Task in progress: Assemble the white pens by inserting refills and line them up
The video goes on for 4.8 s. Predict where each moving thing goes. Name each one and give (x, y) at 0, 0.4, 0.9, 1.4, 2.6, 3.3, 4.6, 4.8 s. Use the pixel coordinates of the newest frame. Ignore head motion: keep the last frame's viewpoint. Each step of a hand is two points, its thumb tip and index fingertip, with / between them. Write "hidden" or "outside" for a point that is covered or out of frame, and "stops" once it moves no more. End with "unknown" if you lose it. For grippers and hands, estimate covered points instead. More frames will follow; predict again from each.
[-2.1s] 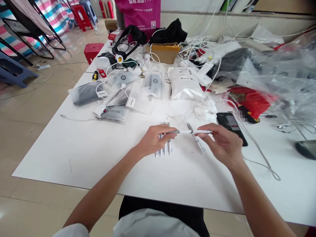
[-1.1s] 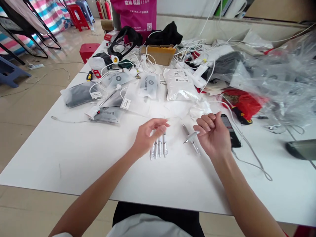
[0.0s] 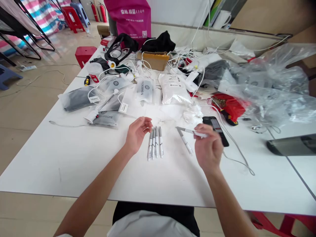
white pen with gray grip: (192, 132) (177, 140) (164, 148) (163, 141) stops
white pen with gray grip: (185, 141) (185, 141) (185, 141) (187, 143) (166, 126) (164, 130) stops
left hand: (145, 118)/(151, 121) (162, 137)/(168, 127) (164, 140)/(167, 130) (165, 129)/(169, 128) (165, 128)/(168, 116) (160, 127)/(156, 120) (158, 125)/(153, 132) (156, 122)/(152, 129)
right hand: (208, 136)/(197, 133) (168, 155)/(160, 141) (167, 156)/(168, 140) (188, 146)/(185, 142) (170, 129)/(167, 130) (170, 134)/(166, 134) (168, 134)/(167, 134) (168, 134)/(165, 130)

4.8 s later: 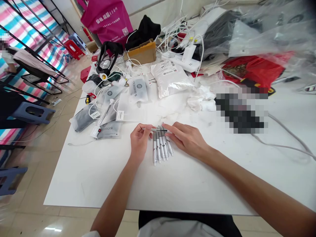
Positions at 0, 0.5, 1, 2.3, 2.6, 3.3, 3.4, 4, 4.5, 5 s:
white pen with gray grip: (163, 130) (161, 127) (165, 131) (179, 136) (179, 135) (172, 133) (172, 134) (174, 133) (173, 132) (179, 127)
left hand: (150, 124)/(150, 132) (144, 121)/(143, 130) (162, 135)/(166, 130) (171, 142)/(177, 141) (172, 143)/(177, 140) (168, 139)/(173, 139) stops
right hand: (170, 133)/(165, 128) (174, 130)/(168, 128) (171, 133)/(167, 129) (185, 138)/(199, 122) (184, 136)/(196, 124) (174, 132)/(171, 123) (171, 135)/(169, 130) (176, 131)/(174, 128) (174, 133)/(171, 127) (188, 121)/(197, 114)

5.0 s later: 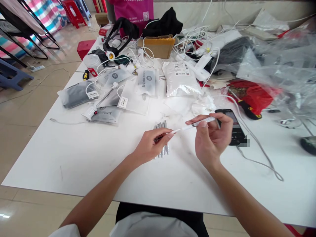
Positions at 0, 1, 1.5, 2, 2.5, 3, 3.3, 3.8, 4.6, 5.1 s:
white pen with gray grip: (189, 126) (175, 131) (168, 130) (166, 131) (167, 132) (168, 127) (170, 124) (171, 126) (192, 122) (198, 124)
left hand: (173, 135)/(175, 138) (168, 138)/(178, 126) (166, 134)/(168, 130) (165, 134)/(167, 131) (166, 135)/(167, 133) (163, 129)/(165, 126) (163, 125)/(162, 121) (163, 126)/(160, 120) (167, 129)/(167, 127) (164, 125)/(164, 125)
right hand: (201, 122)/(209, 118) (178, 131)/(189, 127) (172, 133)/(172, 130) (171, 134)/(172, 133) (171, 134)/(172, 136) (176, 130)/(174, 130) (179, 128)/(176, 128) (178, 127)/(176, 131) (205, 109)/(198, 117) (224, 110)/(213, 124)

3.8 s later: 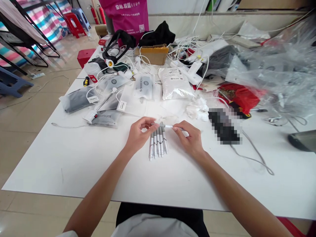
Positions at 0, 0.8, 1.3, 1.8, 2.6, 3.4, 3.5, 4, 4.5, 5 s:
white pen with gray grip: (168, 126) (187, 123) (193, 124) (192, 123) (168, 143) (169, 140) stops
left hand: (160, 127)/(157, 121) (164, 129)/(163, 127) (160, 125)/(161, 126) (158, 123)/(158, 124) (165, 136)/(167, 125) (164, 134)/(167, 127) (160, 130)/(164, 125) (149, 117)/(151, 120) (149, 116)/(150, 122) (158, 131)/(149, 137)
right hand: (174, 128)/(173, 131) (197, 110)/(192, 117) (214, 110)/(205, 123) (213, 110)/(206, 121) (167, 151)/(163, 137) (176, 124)/(181, 130) (177, 123)/(187, 132) (185, 126)/(200, 140) stops

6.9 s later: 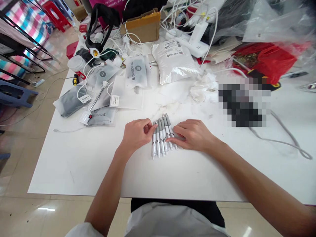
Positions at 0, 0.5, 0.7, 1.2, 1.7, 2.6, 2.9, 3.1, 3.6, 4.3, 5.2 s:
white pen with gray grip: (154, 141) (154, 141) (152, 140) (151, 137) (157, 125) (166, 122) (164, 125) (164, 125) (165, 124) (164, 125) (164, 122)
left hand: (155, 126)/(149, 132) (156, 126)/(150, 131) (152, 126)/(149, 129) (149, 123)/(147, 126) (148, 115)/(146, 117) (157, 120)/(159, 112) (158, 121)/(158, 120) (157, 121)/(156, 121) (157, 121)/(159, 117) (157, 120)/(157, 120) (163, 123)/(156, 110)
right hand: (167, 139)/(182, 138) (168, 132)/(182, 136) (171, 130)/(185, 135) (173, 128)/(186, 134) (173, 133)/(170, 121) (175, 127)/(173, 125) (174, 130)/(172, 130) (173, 131)/(172, 130) (174, 130)/(173, 129) (172, 130)/(174, 130) (176, 126)/(171, 121)

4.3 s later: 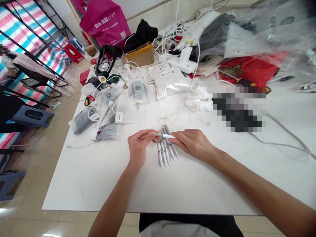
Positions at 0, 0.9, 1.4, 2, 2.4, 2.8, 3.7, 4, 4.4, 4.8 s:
white pen with gray grip: (165, 136) (165, 133) (165, 134) (166, 135) (166, 134) (167, 131) (165, 132) (156, 132) (154, 133) (156, 127)
left hand: (156, 132)/(156, 132) (161, 134)/(155, 123) (159, 131)/(158, 141) (162, 137)/(165, 138) (159, 136)/(164, 136) (159, 136)/(163, 134) (165, 140)/(168, 136) (156, 138)/(165, 138) (157, 140)/(167, 135) (154, 138)/(164, 136)
right hand: (171, 140)/(174, 140) (175, 136)/(170, 132) (175, 136)/(169, 135) (178, 133)/(170, 132) (178, 131)/(172, 133) (178, 130)/(174, 131) (168, 135)/(170, 119) (159, 133)/(154, 116) (158, 132)/(152, 113) (164, 120)/(165, 96)

